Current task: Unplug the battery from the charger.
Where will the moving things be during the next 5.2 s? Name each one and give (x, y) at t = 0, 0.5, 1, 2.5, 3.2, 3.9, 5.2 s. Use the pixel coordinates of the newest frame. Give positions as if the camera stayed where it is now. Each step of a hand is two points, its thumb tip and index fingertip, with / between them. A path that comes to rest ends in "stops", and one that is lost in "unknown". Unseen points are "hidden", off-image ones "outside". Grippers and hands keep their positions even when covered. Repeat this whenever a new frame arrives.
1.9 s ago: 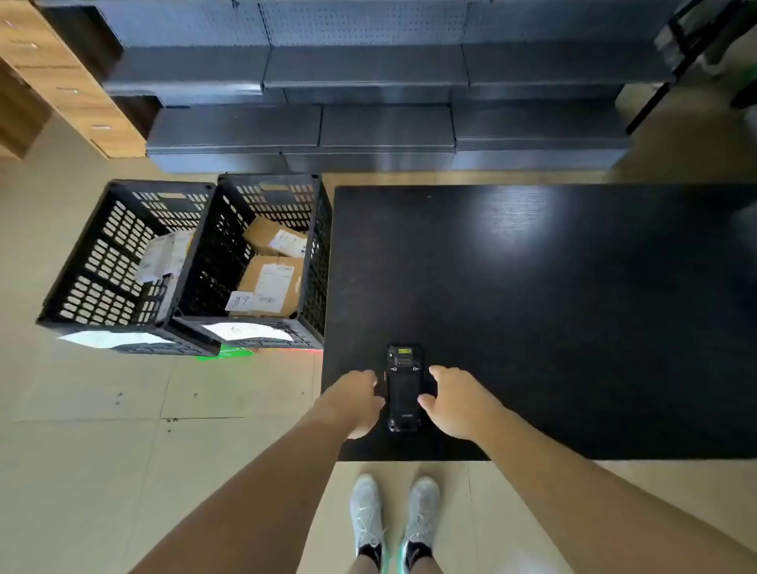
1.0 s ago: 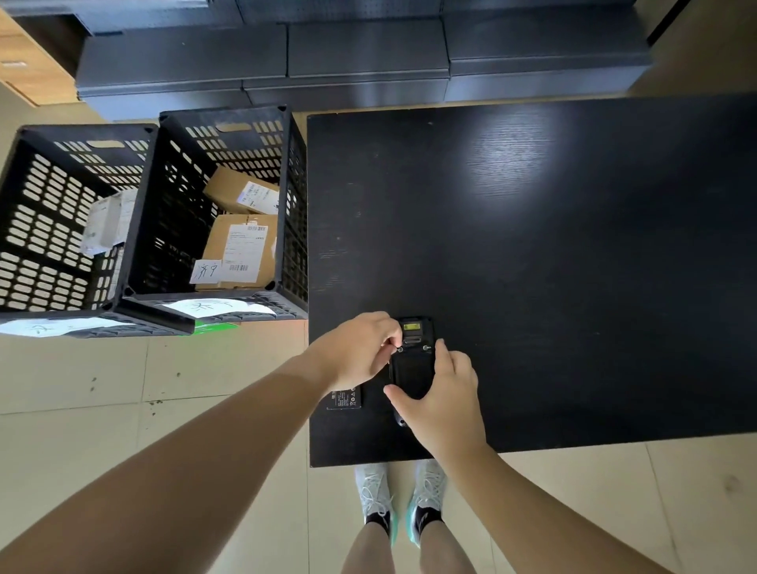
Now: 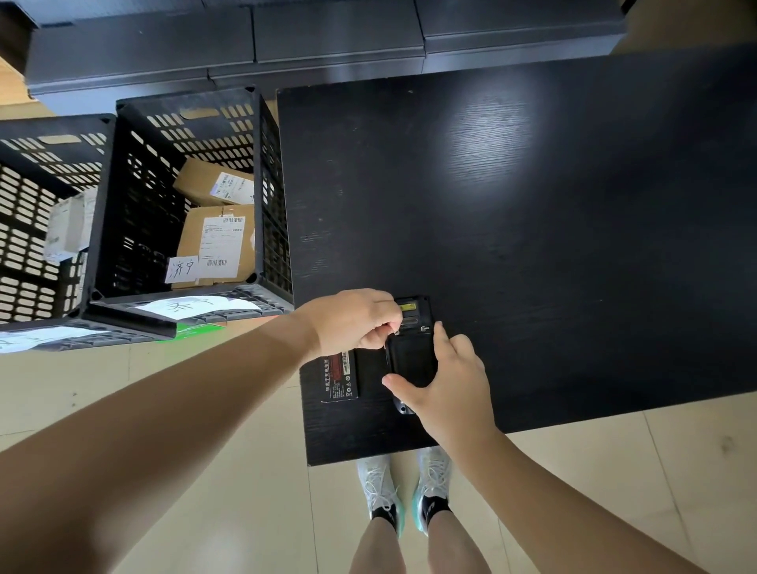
left hand: (364, 325)/(380, 333) (362, 324)/(381, 331) (364, 324)/(379, 330) (445, 376)/(372, 359) (446, 376)/(370, 358) (442, 389)/(371, 346) (422, 397)/(390, 332)
right hand: (388, 372)/(442, 318) (388, 372)/(442, 316) (387, 373)/(440, 316) (430, 322)/(434, 323) (427, 316)/(427, 319) (428, 366)/(416, 344) (426, 357)/(431, 334)

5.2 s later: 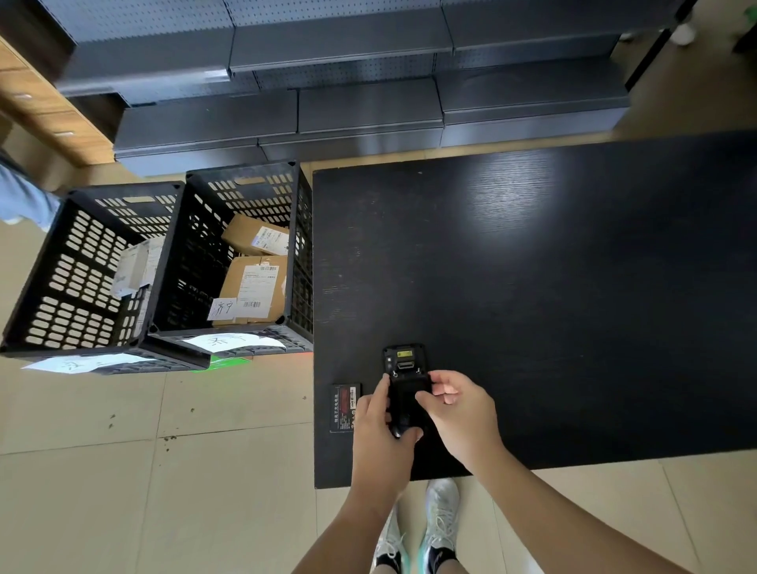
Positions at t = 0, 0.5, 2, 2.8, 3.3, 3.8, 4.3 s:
black battery cover: (409, 401) (473, 389) (487, 398) stops
left hand: (415, 432)/(390, 373) (460, 403)/(447, 367) (398, 425)/(388, 398) (397, 446)/(383, 442) (401, 437)/(386, 428) (402, 427)/(395, 411) (401, 418)/(397, 411)
right hand: (420, 397)/(425, 377) (482, 384)/(491, 368) (421, 427)/(426, 390) (426, 437)/(434, 401) (427, 435)/(433, 400) (425, 419)/(427, 395) (424, 413)/(426, 401)

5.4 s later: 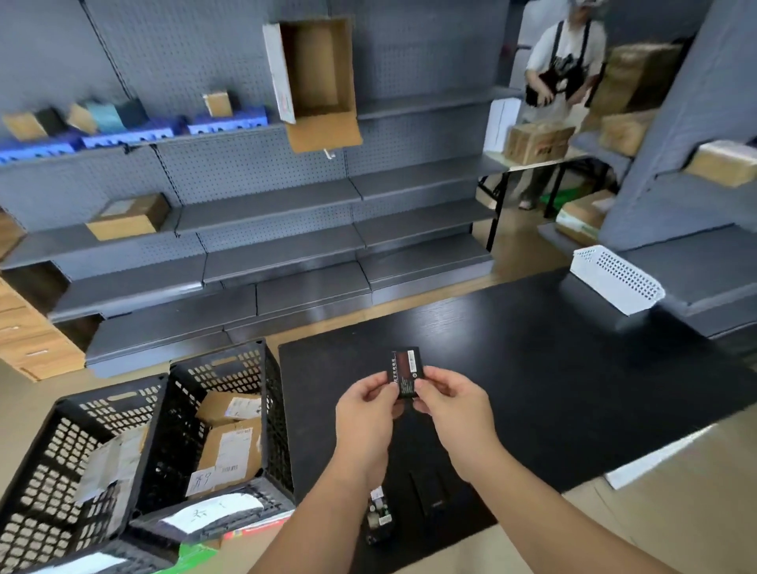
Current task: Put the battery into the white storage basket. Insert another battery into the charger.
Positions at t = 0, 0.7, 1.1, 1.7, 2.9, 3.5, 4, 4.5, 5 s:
black battery with red label: (407, 372) outside outside outside (649, 285) (639, 290) hidden hidden hidden
left hand: (395, 389)/(392, 374) outside outside outside (653, 285)/(650, 285) (645, 293)/(650, 295) (635, 281)/(618, 281) (651, 316)/(642, 321) outside
right hand: (420, 384)/(421, 367) outside outside outside (660, 287)/(654, 286) (650, 292)/(649, 295) (650, 272)/(640, 273) (646, 299)/(625, 298) outside

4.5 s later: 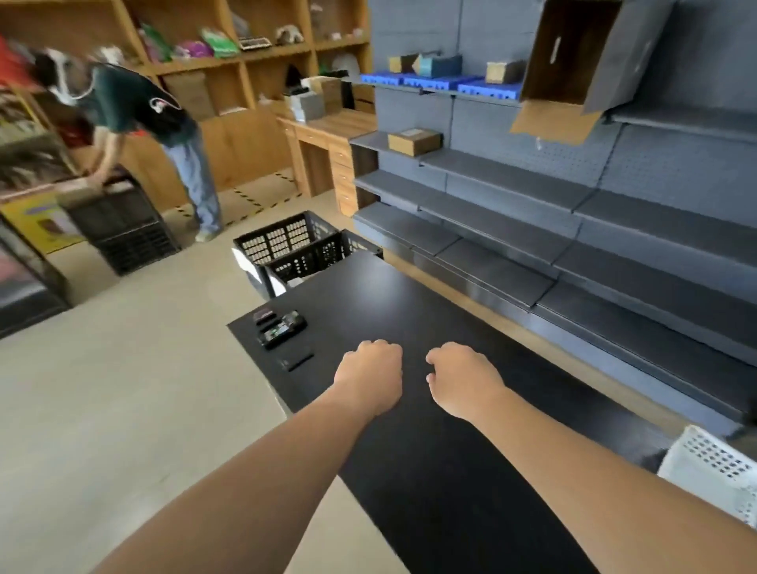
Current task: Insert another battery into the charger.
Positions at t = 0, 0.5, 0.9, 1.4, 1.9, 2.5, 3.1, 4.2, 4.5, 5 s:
black battery with red label: (265, 317) (265, 317) (265, 317) (265, 317) (265, 317) (265, 317) (265, 316) (275, 332) stops
left hand: (394, 366)/(390, 366) (57, 399)/(57, 395) (0, 363)/(2, 363) (88, 260)/(89, 261) (247, 237)/(251, 238) (254, 292)/(260, 297) (254, 309)/(254, 313) (264, 323)/(266, 327) stops
right hand: (429, 369)/(431, 358) (126, 378)/(130, 375) (63, 341)/(64, 337) (117, 253)/(119, 255) (259, 232)/(270, 230) (254, 307)/(248, 308) (259, 313)/(257, 322) (262, 332)/(273, 334) stops

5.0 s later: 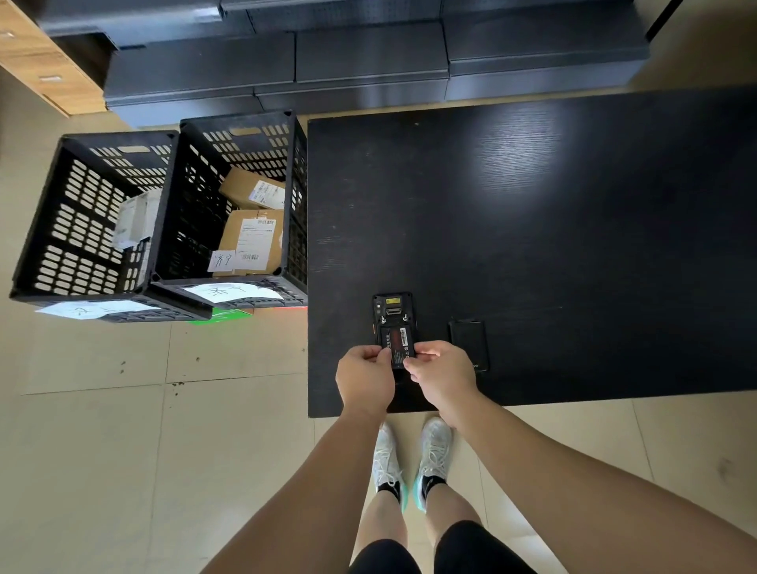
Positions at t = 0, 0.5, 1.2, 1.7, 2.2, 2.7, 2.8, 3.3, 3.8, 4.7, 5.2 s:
black battery cover: (470, 343) (470, 343) (470, 343) (470, 343) (467, 343) (467, 340) (468, 341) (443, 331) (394, 340) (397, 349) (398, 351)
left hand: (383, 349)/(385, 351) (383, 348)/(383, 351) (391, 352)/(374, 345) (418, 342)/(413, 327) (453, 349)/(447, 345) (452, 346)/(447, 345) (454, 343)/(447, 342) (432, 326)/(432, 322) (380, 338)/(377, 330) (382, 347)/(379, 338) (385, 348)/(381, 339)
right hand: (405, 362)/(413, 350) (405, 360)/(413, 347) (412, 357)/(422, 348) (453, 342)/(453, 333) (488, 348)/(489, 337) (482, 348)/(490, 337) (483, 350)/(487, 336) (459, 330)/(461, 322) (405, 339)/(409, 333) (410, 349)/(413, 342) (411, 351)/(414, 344)

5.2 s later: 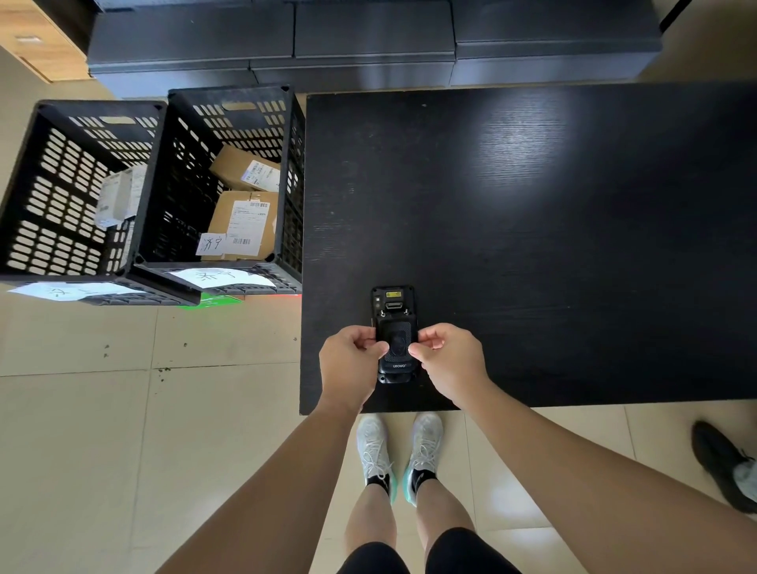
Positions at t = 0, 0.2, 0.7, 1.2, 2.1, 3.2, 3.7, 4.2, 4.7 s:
left hand: (383, 344)/(380, 334) (383, 344)/(376, 332) (382, 343)/(372, 325) (377, 336)/(373, 322) (371, 308)/(376, 314) (397, 332)/(376, 288) (396, 330)/(375, 281) stops
right hand: (411, 348)/(414, 341) (410, 346)/(416, 338) (410, 342)/(415, 332) (407, 333)/(411, 321) (390, 325)/(417, 316) (413, 323)/(420, 310) (415, 308)/(418, 313) stops

